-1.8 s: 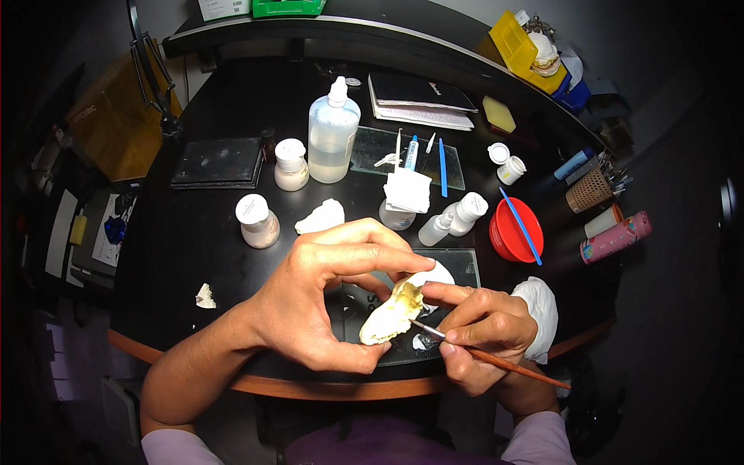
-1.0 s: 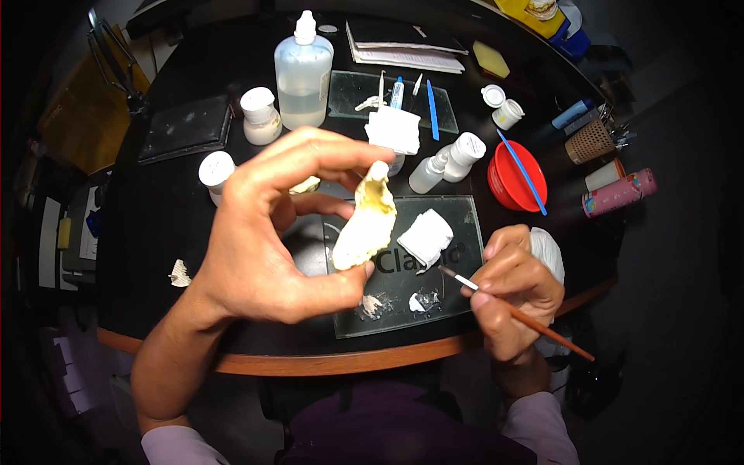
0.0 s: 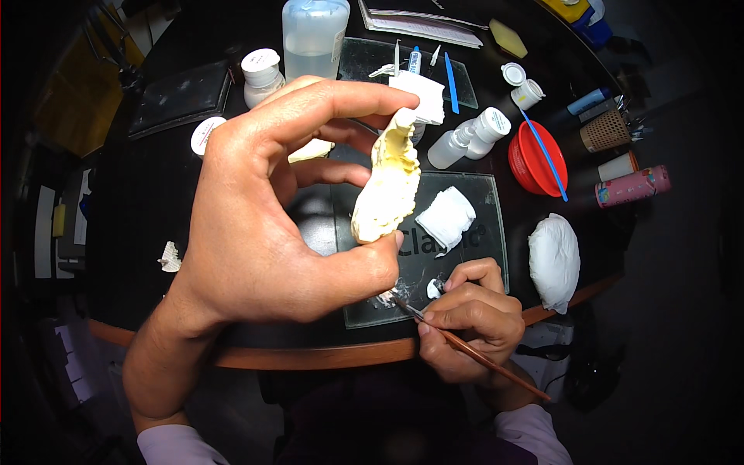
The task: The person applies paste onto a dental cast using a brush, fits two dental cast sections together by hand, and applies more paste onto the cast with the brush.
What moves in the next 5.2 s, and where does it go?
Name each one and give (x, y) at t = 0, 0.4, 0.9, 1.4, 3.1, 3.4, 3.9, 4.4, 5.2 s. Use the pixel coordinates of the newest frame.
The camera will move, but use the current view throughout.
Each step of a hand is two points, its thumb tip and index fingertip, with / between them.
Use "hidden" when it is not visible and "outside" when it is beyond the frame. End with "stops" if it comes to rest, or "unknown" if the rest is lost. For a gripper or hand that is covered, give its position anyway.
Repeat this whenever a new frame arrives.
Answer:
pale yellow dental arch cast: (388, 185) (389, 188) (400, 211) (407, 229) (404, 244) stops
thin brush with reddish-brown handle: (471, 351) (468, 347) (516, 326) (531, 307) (516, 322) stops
left hand: (362, 232)/(402, 106) (361, 235)/(403, 109) (379, 266)/(420, 135) (383, 279)/(441, 149) (375, 294)/(441, 166) stops
right hand: (420, 324)/(429, 323) (415, 322)/(424, 316) (460, 311)/(472, 299) (471, 282)/(481, 271) (461, 301)/(468, 297) (461, 301)/(468, 297) (460, 295)/(468, 296) (459, 301)/(465, 295) (462, 302)/(471, 299)

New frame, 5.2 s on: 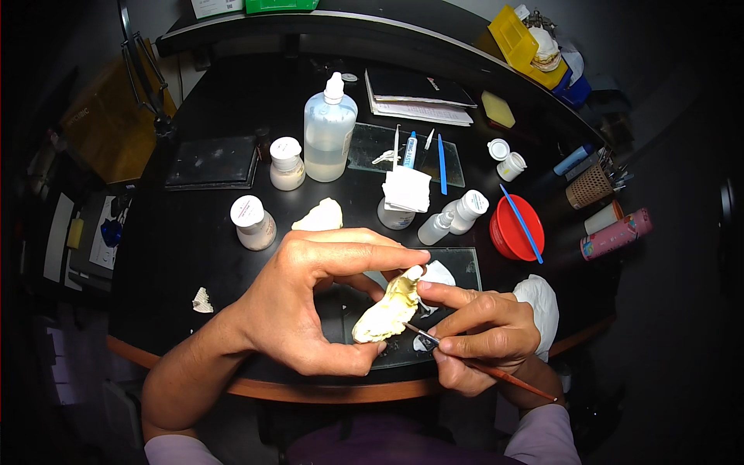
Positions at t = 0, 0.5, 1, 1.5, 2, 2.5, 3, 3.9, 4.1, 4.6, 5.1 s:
pale yellow dental arch cast: (391, 309) (391, 307) (385, 304) (379, 284) (382, 284) (384, 296) (384, 297) (385, 300) stops
thin brush with reddish-brown handle: (481, 366) (481, 365) (493, 358) (450, 388) (450, 384) (465, 379) (485, 344) (468, 363) stops
left hand: (366, 343)/(418, 255) (369, 342)/(418, 255) (361, 337)/(413, 248) (356, 318)/(406, 228) (358, 316)/(412, 229) (361, 327)/(413, 244) (367, 329)/(412, 245) (365, 337)/(409, 253) stops
right hand: (436, 349)/(441, 346) (435, 348)/(438, 344) (455, 336)/(462, 333) (412, 370)/(417, 365) (410, 367)/(415, 362) (424, 367)/(429, 359) (432, 331)/(440, 319) (419, 343)/(425, 338) (420, 345)/(425, 340) stops

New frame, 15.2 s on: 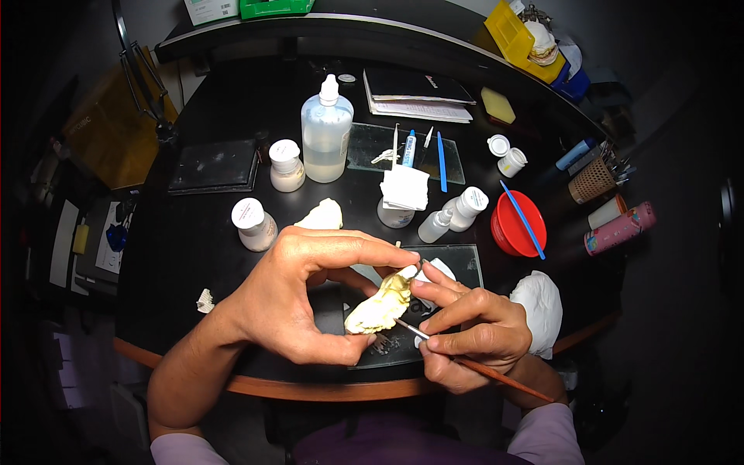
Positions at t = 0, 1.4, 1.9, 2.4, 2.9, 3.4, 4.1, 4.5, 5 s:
pale yellow dental arch cast: hidden (383, 309) (381, 308) (383, 288) (385, 279) (389, 272) (403, 279) (395, 282) (390, 286)
thin brush with reddish-brown handle: (474, 365) (475, 364) (472, 367) (548, 285) (578, 262) (555, 243) (589, 334) (529, 328) (489, 337)
right hand: (427, 344)/(425, 343) (425, 343)/(428, 341) (422, 347)/(422, 344) (516, 257)/(537, 253) (559, 229)/(562, 227) (532, 234)/(533, 238) (580, 322)/(576, 319) (483, 318)/(479, 302) (450, 322)/(449, 316)

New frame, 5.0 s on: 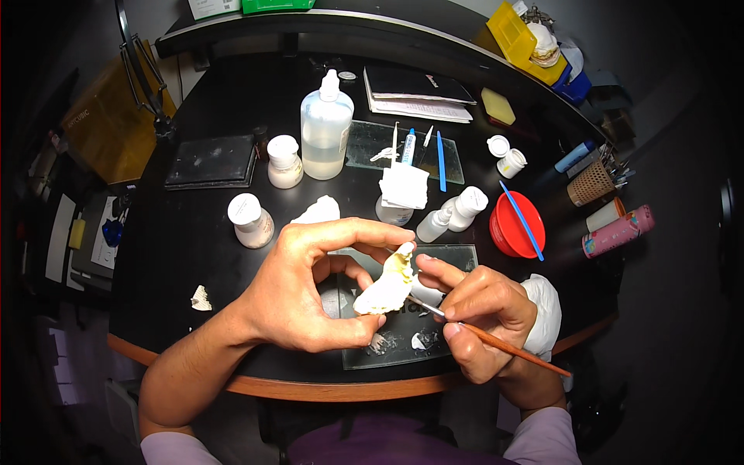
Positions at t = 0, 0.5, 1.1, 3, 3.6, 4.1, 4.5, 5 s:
pale yellow dental arch cast: (388, 285) (381, 267) (390, 285) (389, 302) stops
thin brush with reddish-brown handle: (488, 338) (449, 360) (491, 328) (480, 361) stops
left hand: (371, 323)/(405, 238) (372, 298)/(396, 220) (373, 318)/(406, 234) (373, 339)/(410, 253) stops
right hand: (448, 323)/(448, 317) (414, 350)/(421, 342) (452, 314)/(452, 295) (430, 341)/(434, 337) stops

